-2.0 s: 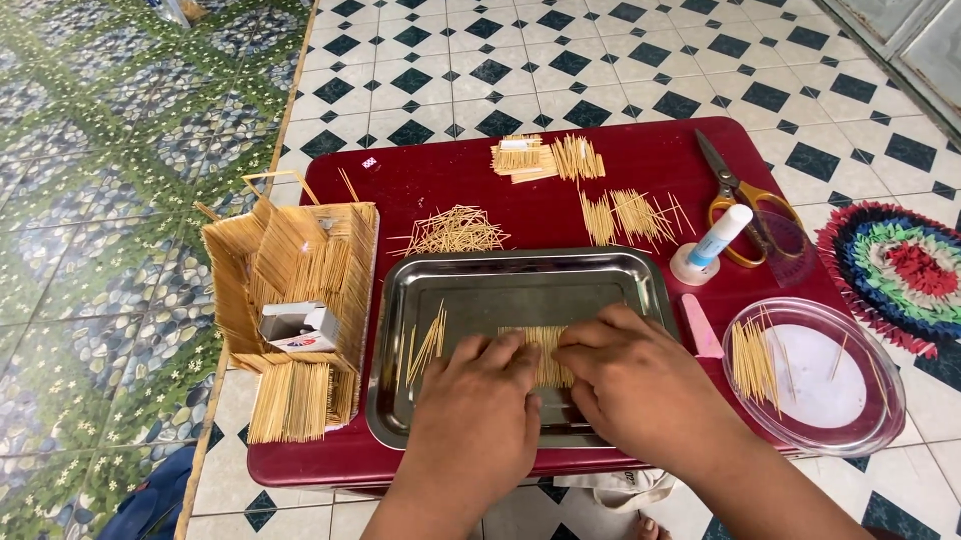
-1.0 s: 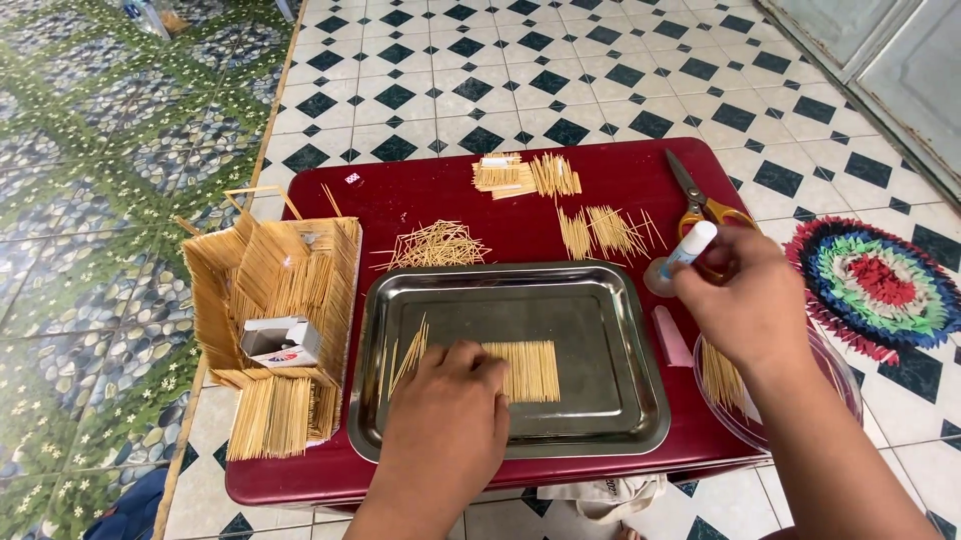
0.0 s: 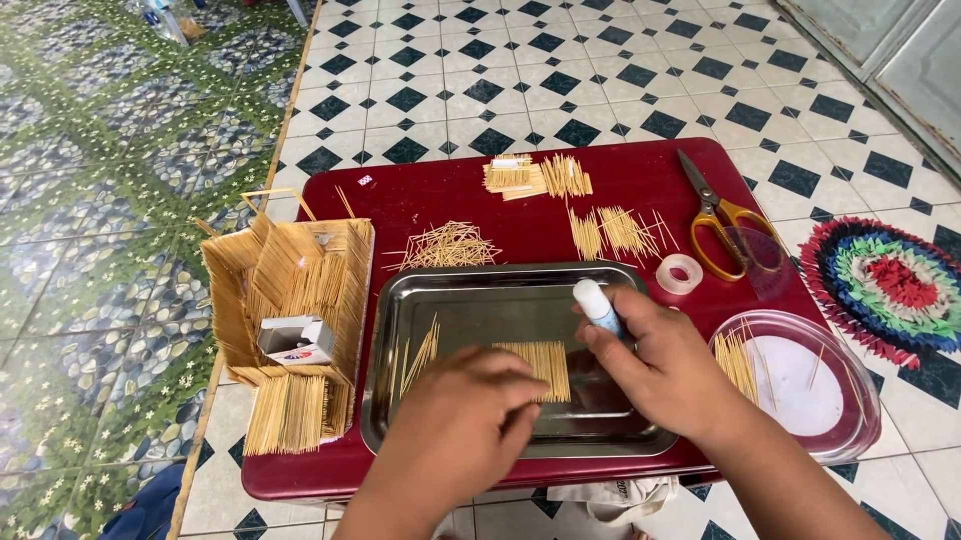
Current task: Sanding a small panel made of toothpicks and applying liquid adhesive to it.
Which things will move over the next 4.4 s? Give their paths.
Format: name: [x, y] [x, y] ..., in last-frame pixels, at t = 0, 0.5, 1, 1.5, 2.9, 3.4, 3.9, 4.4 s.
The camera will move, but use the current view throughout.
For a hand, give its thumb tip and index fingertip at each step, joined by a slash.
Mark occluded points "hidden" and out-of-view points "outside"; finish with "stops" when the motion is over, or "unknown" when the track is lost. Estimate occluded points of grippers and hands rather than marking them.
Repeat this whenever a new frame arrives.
small glue bottle with blue label: [602, 315] [608, 310] [565, 346] [534, 364] [542, 366] [570, 340] [566, 348] [550, 367]
white bottle cap: [589, 295] [596, 290] [553, 328] [519, 351] [488, 329] [458, 375] stops
translucent glue applicator tip: hidden hidden hidden hidden [525, 350] [559, 321] [553, 329] [537, 352]
small flat toothpick panel: [535, 369] [531, 332] stops
left hand: [531, 405]/[546, 396] [559, 401]/[540, 359] [533, 369]/[534, 296] [555, 377]/[523, 325] [501, 350]/[505, 309] [451, 389]/[461, 372] [470, 374]/[474, 336] [530, 369]/[541, 330]
right hand: [593, 336]/[582, 316] [595, 330]/[587, 309] [562, 376]/[543, 355] [536, 397]/[520, 371] [534, 395]/[530, 384] [557, 368]/[547, 346] [552, 373]/[542, 351] [548, 395]/[531, 376]

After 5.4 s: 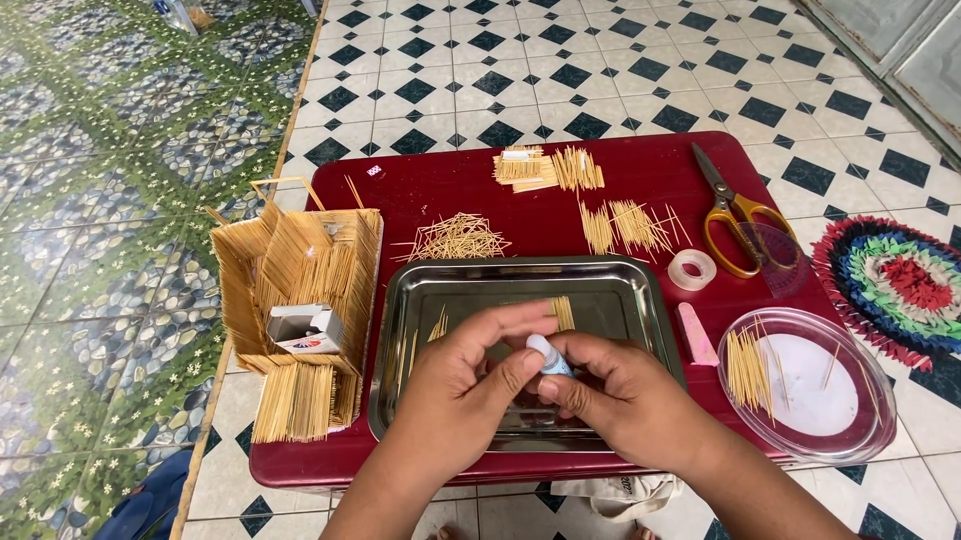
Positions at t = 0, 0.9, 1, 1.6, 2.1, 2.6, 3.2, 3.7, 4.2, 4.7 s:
translucent glue applicator tip: [538, 345] [471, 357] [449, 362] [492, 376] stops
left hand: [536, 362]/[549, 315] [472, 375]/[490, 335] [450, 382]/[465, 333] [486, 387]/[497, 327] [472, 382]/[491, 327] [502, 366]/[512, 316] [531, 385]/[524, 366] [527, 395]/[523, 376] [524, 399]/[509, 398] [530, 385]/[520, 376]
right hand: [548, 389]/[531, 370] [552, 382]/[538, 357] [554, 378]/[540, 355] [553, 377]/[538, 354] [554, 377]/[538, 350] [554, 378]/[538, 362] [547, 397]/[537, 387] [539, 400]/[531, 391] [537, 402]/[526, 391] [542, 394]/[533, 384]

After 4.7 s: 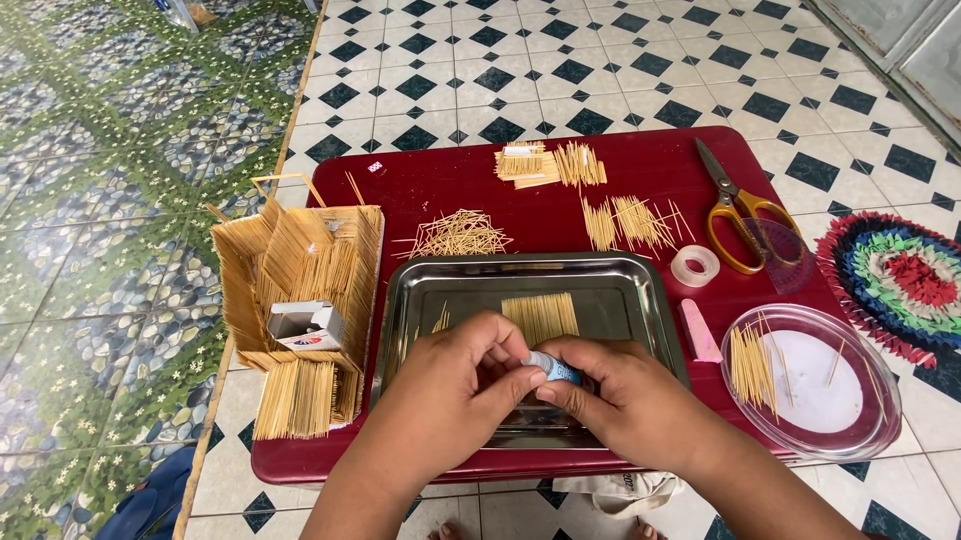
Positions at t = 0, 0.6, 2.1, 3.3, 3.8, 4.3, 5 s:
small glue bottle with blue label: [554, 369] [553, 367] [571, 340] stops
left hand: [530, 381]/[520, 372] [531, 380]/[521, 367] [477, 370]/[503, 366] [480, 411]/[489, 410] [476, 413]/[486, 420] [470, 416]/[484, 422] [480, 422]/[500, 418]
right hand: [542, 391]/[533, 380] [542, 393]/[532, 376] [561, 365]/[554, 339] stops

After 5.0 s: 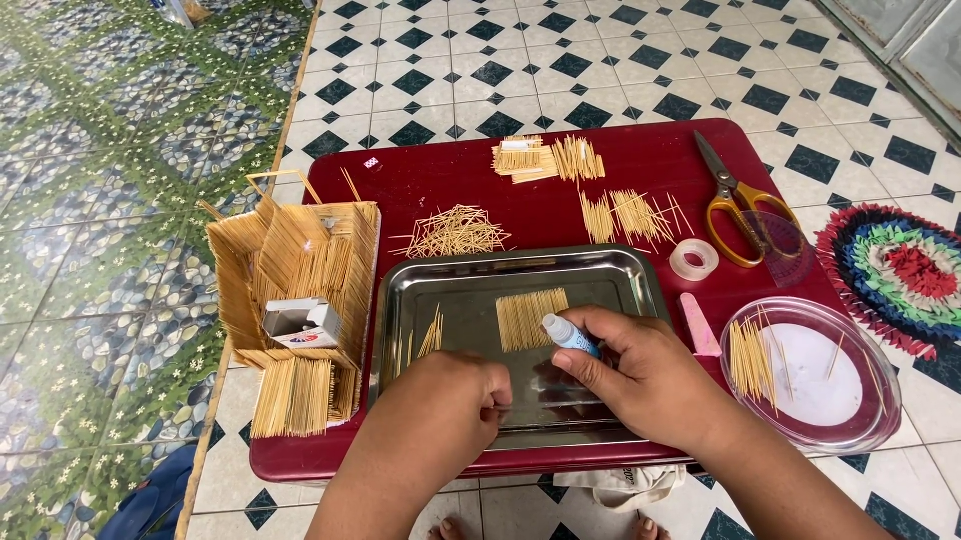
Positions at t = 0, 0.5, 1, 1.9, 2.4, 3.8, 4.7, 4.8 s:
small glue bottle with blue label: [571, 336] [571, 336] [571, 335] [576, 332] [632, 286] [601, 306] [623, 282] [623, 283]
translucent glue applicator tip: [486, 362] [486, 362] [487, 369] [489, 382] [462, 346] [462, 346] hidden hidden
small flat toothpick panel: [530, 318] [530, 318] [530, 318] [530, 318] [530, 318] [532, 319] [528, 295] [528, 295]
left hand: [478, 421]/[498, 417] [474, 421]/[494, 430] [487, 405]/[502, 389] [469, 395]/[483, 387] [543, 433]/[541, 405] [561, 417]/[537, 365] [520, 266]/[560, 269] [513, 267]/[555, 269]
right hand: [559, 361]/[552, 335] [559, 361]/[552, 335] [562, 362]/[556, 336] [567, 358]/[557, 332] [616, 312]/[605, 282] [592, 327]/[576, 319] [608, 302]/[618, 265] [608, 303]/[615, 266]

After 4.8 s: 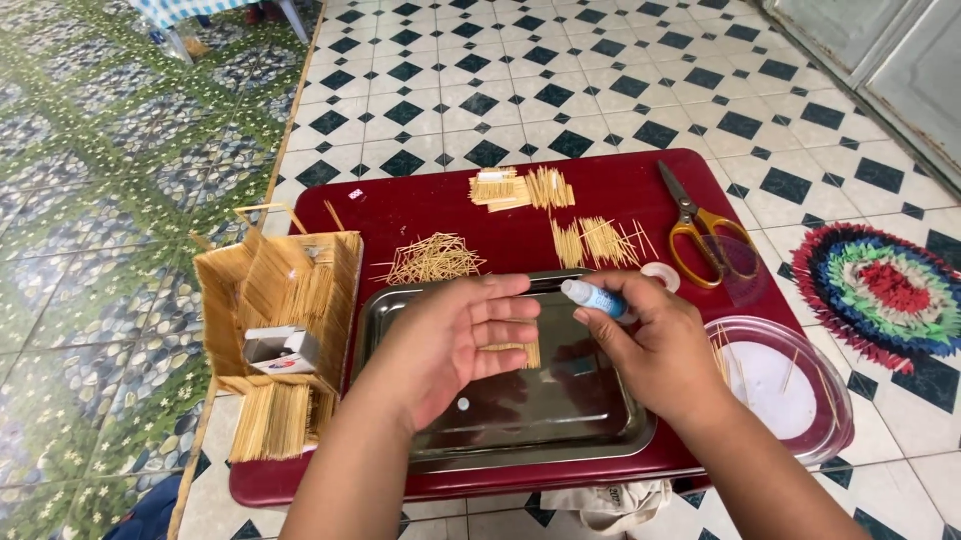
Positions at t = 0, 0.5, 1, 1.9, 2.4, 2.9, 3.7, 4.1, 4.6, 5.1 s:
small glue bottle with blue label: [596, 299] [576, 306] [574, 305] stops
left hand: [488, 286]/[530, 286] [478, 308]/[541, 314] [510, 319]/[538, 317] [485, 323]/[548, 319] stops
right hand: [582, 318]/[588, 283] [574, 325]/[569, 290] stops

